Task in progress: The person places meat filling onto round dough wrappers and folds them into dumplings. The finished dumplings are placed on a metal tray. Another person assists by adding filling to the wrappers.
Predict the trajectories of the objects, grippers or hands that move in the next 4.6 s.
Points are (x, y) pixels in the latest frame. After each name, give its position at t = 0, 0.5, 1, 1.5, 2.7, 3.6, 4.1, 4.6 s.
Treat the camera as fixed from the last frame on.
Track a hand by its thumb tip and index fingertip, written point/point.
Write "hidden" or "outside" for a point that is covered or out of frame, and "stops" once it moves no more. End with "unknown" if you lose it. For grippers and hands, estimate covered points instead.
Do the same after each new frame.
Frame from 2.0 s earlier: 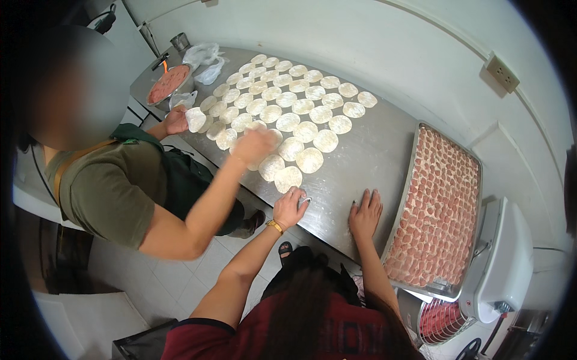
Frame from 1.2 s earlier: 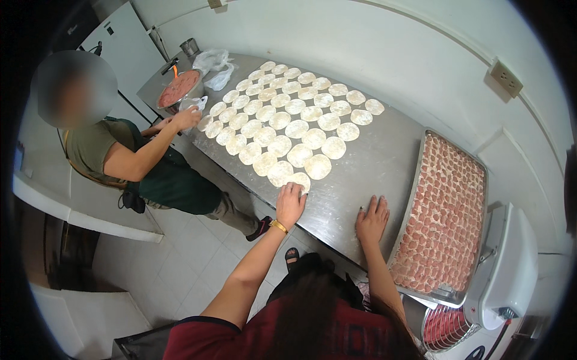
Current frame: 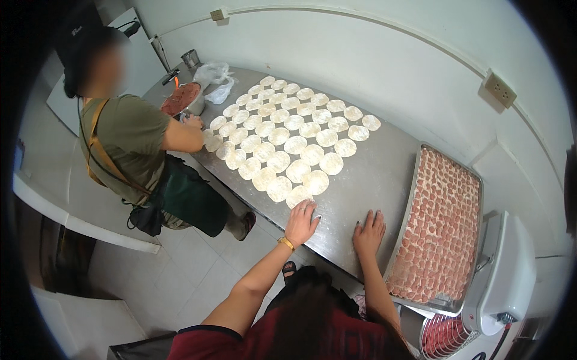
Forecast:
left hand: (317, 218)/(314, 205) (317, 218)/(314, 205) (316, 219)/(314, 205) (317, 218)/(314, 206) (317, 217)/(314, 205) (255, 245)/(250, 240) (257, 238)/(252, 232) (255, 247)/(249, 241)

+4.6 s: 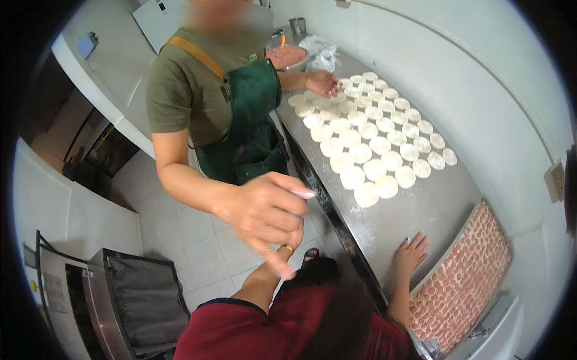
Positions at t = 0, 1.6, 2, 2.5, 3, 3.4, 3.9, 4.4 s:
left hand: (301, 219)/(298, 212) (309, 224)/(305, 216) (314, 207)/(312, 200) (382, 217)/(382, 209) (474, 320)/(483, 307) (478, 336)/(488, 322) (391, 261)/(400, 243) (353, 200)/(357, 185)

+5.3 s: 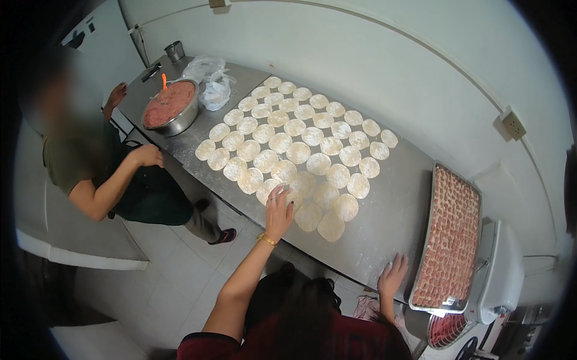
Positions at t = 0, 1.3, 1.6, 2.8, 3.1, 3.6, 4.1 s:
left hand: (290, 204)/(288, 191) (290, 207)/(286, 194) (290, 207)/(287, 195) (287, 207)/(284, 194) (278, 170)/(274, 159) (264, 94)/(262, 95) (270, 91)/(265, 92)
right hand: (389, 267)/(400, 255) (394, 263)/(404, 253) (395, 263)/(404, 253) (391, 265)/(402, 253) (386, 254)/(394, 242) (385, 224)/(395, 217) (389, 223)/(398, 222)

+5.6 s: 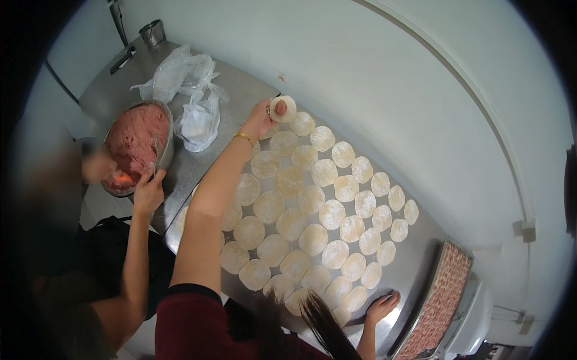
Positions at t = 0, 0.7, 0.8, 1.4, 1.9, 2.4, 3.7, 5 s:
round dough wrapper for a dumpling: (282, 109) (334, 312) (351, 324) (363, 322) (361, 327) (366, 329) (367, 331) (368, 334)
left hand: (270, 100)/(278, 101) (318, 296)/(330, 295) (336, 309)/(345, 307) (352, 318)/(355, 312) (350, 326)/(354, 317) (354, 324)/(353, 322) (363, 329)/(362, 323) (360, 330)/(361, 324)
right hand: (387, 295)/(396, 291) (377, 292)/(382, 284) (374, 301)/(373, 294) (368, 318)/(365, 314) (363, 324)/(364, 316) (368, 328)/(370, 320) stops

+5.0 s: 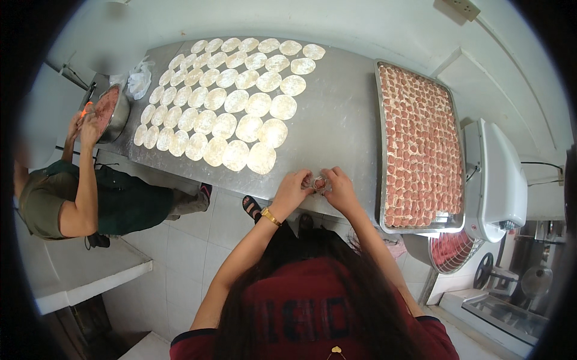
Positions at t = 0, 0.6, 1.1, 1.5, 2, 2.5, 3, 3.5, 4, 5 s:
round dough wrapper for a dumpling: (316, 184) (316, 180) (314, 180) (341, 178) (436, 214) (431, 214) stops
left hand: (314, 187)/(310, 178) (315, 186)/(312, 178) (314, 186)/(311, 177) (289, 186)/(290, 178) (285, 182)/(286, 179) (284, 184)/(285, 180) (284, 184)/(286, 180) (283, 185)/(285, 180) (284, 184)/(286, 180) (281, 193)/(284, 186)
right hand: (329, 184)/(322, 175) (326, 182)/(319, 173) (324, 184)/(316, 175) (342, 184)/(344, 172) (434, 221)/(439, 216) (429, 219)/(433, 217) (433, 219)/(434, 216) (430, 217)/(430, 216) stops

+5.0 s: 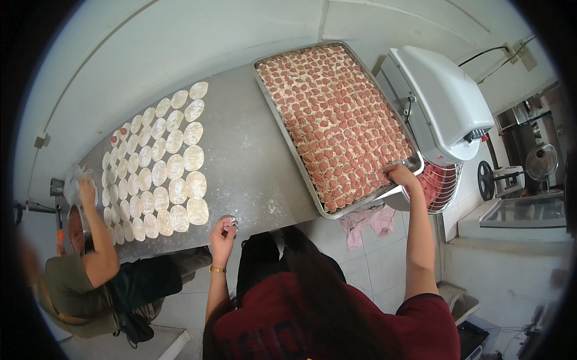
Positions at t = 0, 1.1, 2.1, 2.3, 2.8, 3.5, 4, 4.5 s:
round dough wrapper for a dumpling: (115, 138) (115, 138) (120, 141) (142, 159) (242, 201) (249, 205) (254, 206) (257, 207)
left hand: (233, 228)/(232, 221) (118, 159)/(117, 160) (114, 148)/(117, 144) (134, 161)/(138, 153) (228, 204)/(232, 197) (243, 211)/(241, 207) (251, 216)/(246, 210) (258, 215)/(250, 208)
right hand: (388, 174)/(383, 173) (249, 162)/(246, 146) (253, 167)/(249, 150) (244, 162)/(244, 148) (252, 193)/(251, 193) (260, 206)/(254, 193) (266, 204)/(258, 196) (265, 206)/(257, 201)

